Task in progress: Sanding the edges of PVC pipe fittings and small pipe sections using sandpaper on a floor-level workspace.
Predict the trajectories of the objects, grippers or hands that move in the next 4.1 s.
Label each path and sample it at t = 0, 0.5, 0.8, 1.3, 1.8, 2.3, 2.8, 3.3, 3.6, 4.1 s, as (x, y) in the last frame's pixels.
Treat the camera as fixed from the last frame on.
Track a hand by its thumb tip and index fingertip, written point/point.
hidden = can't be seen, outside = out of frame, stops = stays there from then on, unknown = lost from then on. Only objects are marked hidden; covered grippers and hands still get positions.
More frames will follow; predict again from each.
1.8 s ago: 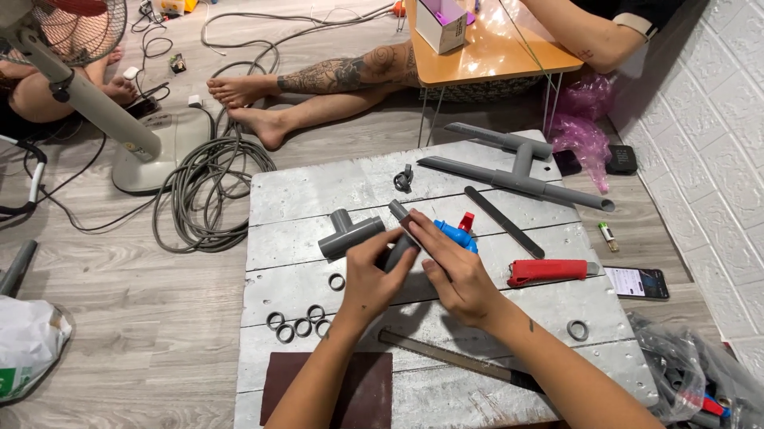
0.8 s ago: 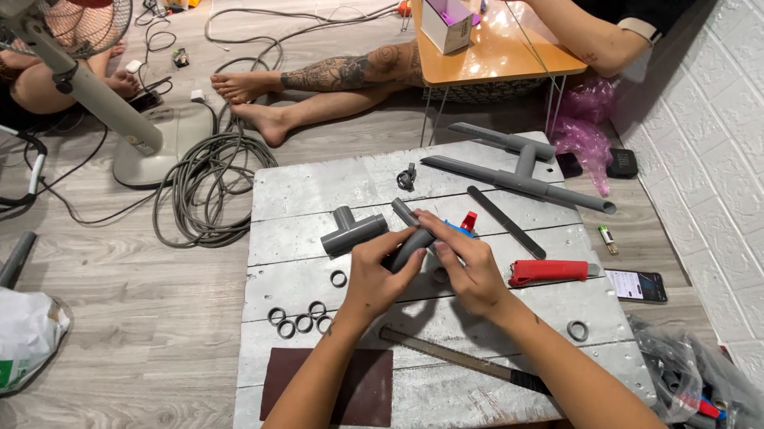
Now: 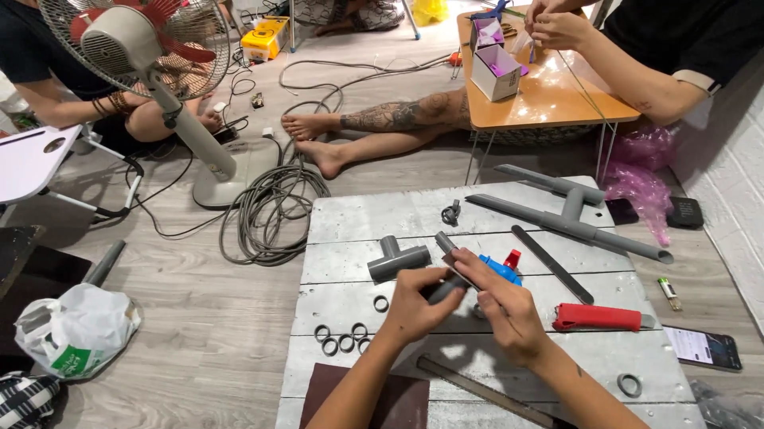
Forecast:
small folded sandpaper piece: (457, 263) (493, 243) (518, 245) (522, 255) (526, 265) stops
large maroon sandpaper sheet: (370, 403) (370, 403) (370, 403) (370, 403) (370, 403) (390, 428) (433, 418) (435, 413) (438, 410) (447, 412)
small gray PVC ring: (480, 312) (480, 312) (480, 312) (480, 312) (480, 312) (480, 312) (471, 331) (457, 374) stops
left hand: (460, 295)/(462, 290) (458, 283)/(452, 264) (454, 291)/(452, 269) (452, 291)/(475, 259) (413, 315)/(406, 273) outside/(365, 399) outside/(410, 392) outside/(410, 386) (447, 425)/(421, 378) (459, 421)/(432, 373)
right hand: (478, 297)/(454, 267) (499, 261)/(488, 244) (531, 270)/(514, 239) (530, 305)/(517, 294) outside/(755, 217) (488, 316)/(484, 288) (480, 356)/(467, 331) (480, 402)/(480, 363) (466, 395)/(456, 378) (472, 401)/(461, 385)

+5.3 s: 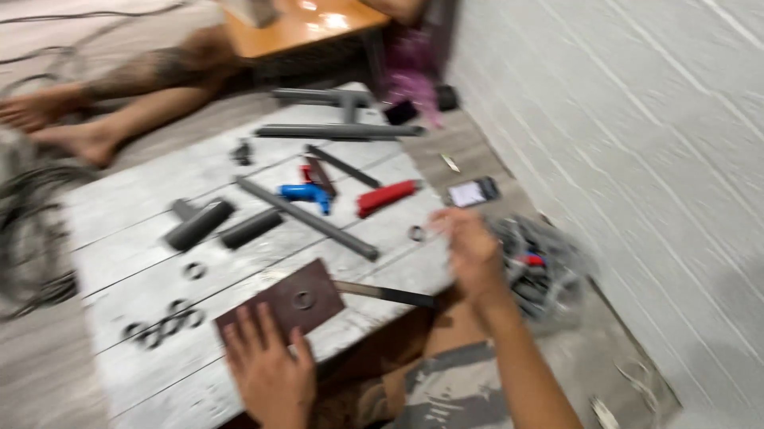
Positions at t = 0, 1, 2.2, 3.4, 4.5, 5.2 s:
large maroon sandpaper sheet: (281, 310) (308, 301) stops
clear plastic bag of pipe fittings: (535, 269) (515, 268) (519, 269) stops
left hand: (297, 333)/(260, 309) (501, 288)/(500, 281) (485, 284)/(496, 263) (476, 274)/(482, 245) (488, 281)/(497, 258) (489, 284)/(498, 260)
right hand: (448, 244)/(435, 224) (514, 322)/(505, 308) (536, 324)/(541, 320) (496, 272)/(505, 251) (524, 276)/(516, 272) (526, 283)/(509, 268)

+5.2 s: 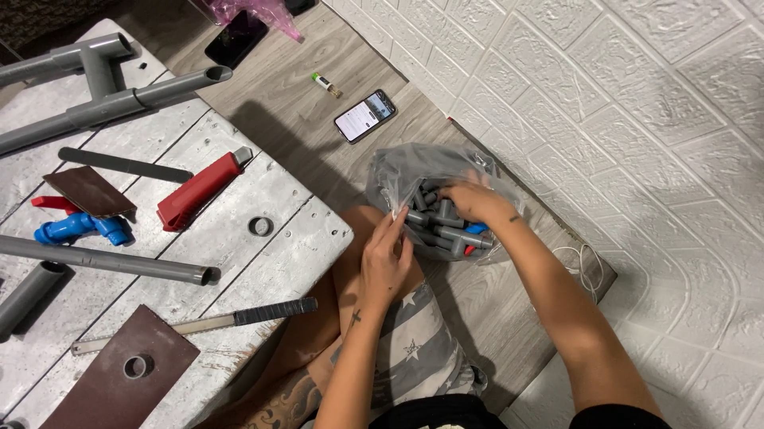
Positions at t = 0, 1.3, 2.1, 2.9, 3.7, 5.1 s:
large maroon sandpaper sheet: (121, 377) (121, 377) (121, 377) (121, 377) (131, 407) (120, 420)
small gray PVC ring: (137, 367) (137, 367) (137, 367) (137, 367) (147, 393) (136, 426)
clear plastic bag of pipe fittings: (442, 203) (444, 202) (465, 206) (496, 207) (428, 188) (428, 188)
left hand: (405, 237)/(407, 205) (408, 238)/(417, 217) (403, 207)/(417, 173) (256, 422)/(259, 389) (135, 426)/(100, 400) outside/(96, 413)
right hand: (460, 208)/(439, 193) (475, 244)/(466, 232) (511, 233)/(516, 201) (505, 199)/(524, 198) (172, 405)/(138, 400) outside

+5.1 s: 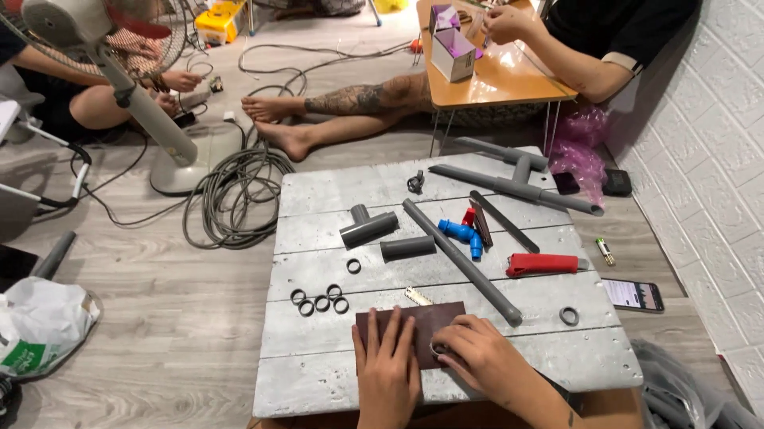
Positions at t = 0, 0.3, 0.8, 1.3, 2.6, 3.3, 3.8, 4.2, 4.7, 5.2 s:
small folded sandpaper piece: (480, 222) (480, 222) (480, 222) (486, 219) (483, 220) (440, 240) (450, 233) (439, 243) (451, 229) (446, 242)
small gray PVC ring: (439, 348) (450, 310) (461, 267) (456, 274) (422, 230) (425, 246) stops
left hand: (411, 359)/(411, 322) (445, 329)/(455, 306) (456, 273)/(466, 262) (453, 293)/(462, 275) (422, 234)/(417, 220) (436, 248)/(426, 230) (435, 251)/(426, 229) stops
right hand: (441, 359)/(435, 345) (453, 315)/(446, 293) (467, 274)/(451, 235) (470, 242)/(468, 238) (480, 209)/(473, 192) (443, 247)/(433, 238) (451, 239)/(444, 232) (441, 248)/(431, 242) (457, 233)/(447, 226) (448, 249)/(440, 242)

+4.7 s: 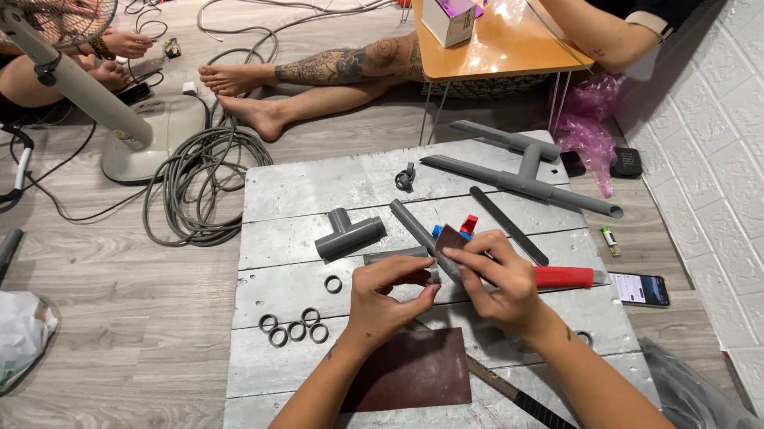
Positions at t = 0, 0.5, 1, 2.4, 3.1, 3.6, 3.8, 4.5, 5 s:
small folded sandpaper piece: (451, 243) (446, 263) (446, 248) (456, 254) (444, 243) (429, 257) (436, 248) (428, 253) (437, 244)
small gray PVC ring: (433, 273) (428, 271) (428, 267) (439, 267) (431, 262) (411, 270) (410, 253) (418, 259) (423, 263)
left hand: (434, 285)/(432, 259) (431, 282)/(426, 257) (431, 282)/(419, 256) (439, 283)/(432, 256) (433, 278)/(424, 255) (427, 280)/(421, 257) (413, 261)/(409, 246) (416, 268)/(410, 258) (427, 273)/(414, 266)
right hand: (461, 262)/(448, 252) (450, 286)/(440, 277) (449, 273)/(440, 264) (457, 266)/(445, 241) (464, 282)/(440, 249) (452, 295)/(426, 264) (461, 290)/(437, 257) (441, 303)/(425, 264) (451, 288)/(429, 257)

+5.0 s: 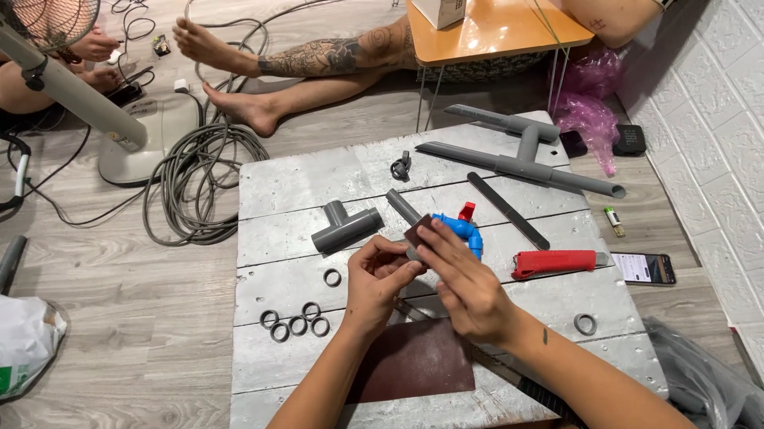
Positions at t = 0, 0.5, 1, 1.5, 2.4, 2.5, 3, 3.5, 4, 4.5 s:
small folded sandpaper piece: (421, 235) (412, 245) (409, 241) (409, 241) (430, 243) (426, 240) (404, 250) (405, 255) (426, 232) (411, 249)
small gray PVC ring: (413, 254) (410, 255) hidden hidden (424, 261) (424, 257) (423, 260) (421, 263) (420, 266) (415, 275)
left hand: (417, 264)/(404, 257) (418, 267)/(407, 249) (418, 272)/(415, 246) (418, 269)/(410, 246) (420, 272)/(416, 252) (421, 266)/(416, 252) (417, 266)/(412, 247) (423, 277)/(418, 256) stops
right hand: (439, 278)/(415, 247) (441, 285)/(412, 247) (432, 289)/(410, 249) (430, 283)/(407, 247) (454, 258)/(427, 222) (449, 268)/(422, 229) (432, 292)/(405, 257) (430, 299)/(404, 263) (455, 265)/(425, 230) (440, 293)/(412, 253)

